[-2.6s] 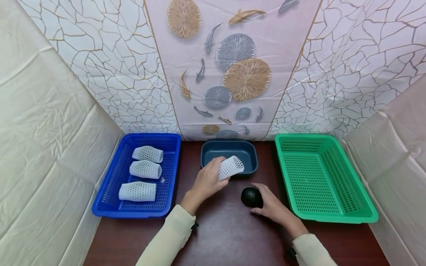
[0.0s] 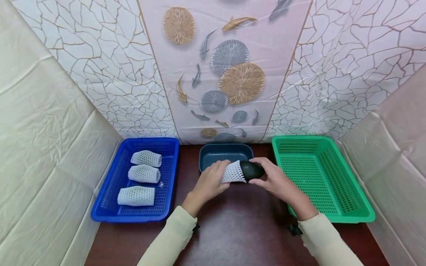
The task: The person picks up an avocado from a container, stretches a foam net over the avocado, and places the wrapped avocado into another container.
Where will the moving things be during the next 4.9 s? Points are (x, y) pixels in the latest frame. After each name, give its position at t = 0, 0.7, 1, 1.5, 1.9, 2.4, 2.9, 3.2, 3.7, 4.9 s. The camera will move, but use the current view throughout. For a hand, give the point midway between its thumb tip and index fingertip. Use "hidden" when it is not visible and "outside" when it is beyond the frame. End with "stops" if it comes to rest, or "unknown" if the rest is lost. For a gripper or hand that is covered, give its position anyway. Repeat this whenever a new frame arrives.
white foam net sleeve: (233, 172) (237, 175) (239, 179) (240, 179) (241, 177) (242, 176) (241, 179) (240, 178) (225, 170) (169, 164)
dark green avocado: (251, 171) (249, 174) (246, 177) (243, 179) (242, 178) (240, 177) (239, 179) (238, 178) (222, 170) (165, 164)
left hand: (234, 171) (240, 174) (243, 178) (245, 177) (245, 177) (242, 176) (242, 176) (240, 175) (225, 169) (171, 164)
right hand: (253, 170) (251, 173) (249, 176) (248, 177) (251, 174) (252, 174) (245, 177) (246, 176) (245, 171) (189, 200)

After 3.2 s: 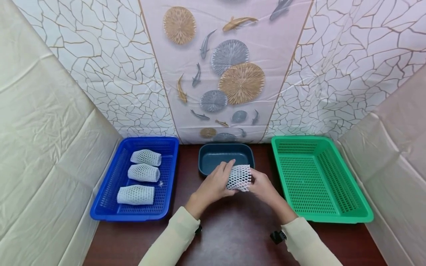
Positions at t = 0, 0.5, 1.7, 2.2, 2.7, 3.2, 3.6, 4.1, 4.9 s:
white foam net sleeve: (239, 177) (224, 170) (168, 163) (154, 169) (147, 175) (143, 179) (141, 185) stops
dark green avocado: (237, 178) (222, 170) (164, 163) (151, 169) (145, 175) (141, 179) (139, 185) stops
left hand: (240, 175) (225, 169) (170, 163) (154, 168) (145, 173) (142, 177) (141, 182) stops
right hand: (245, 176) (244, 171) (189, 199) (174, 206) stops

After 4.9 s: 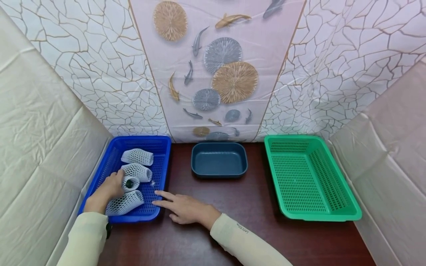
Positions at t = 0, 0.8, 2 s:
white foam net sleeve: (130, 184) (133, 184) (136, 176)
left hand: (129, 182) (135, 182) (142, 172)
right hand: (166, 208) (167, 208) (183, 197)

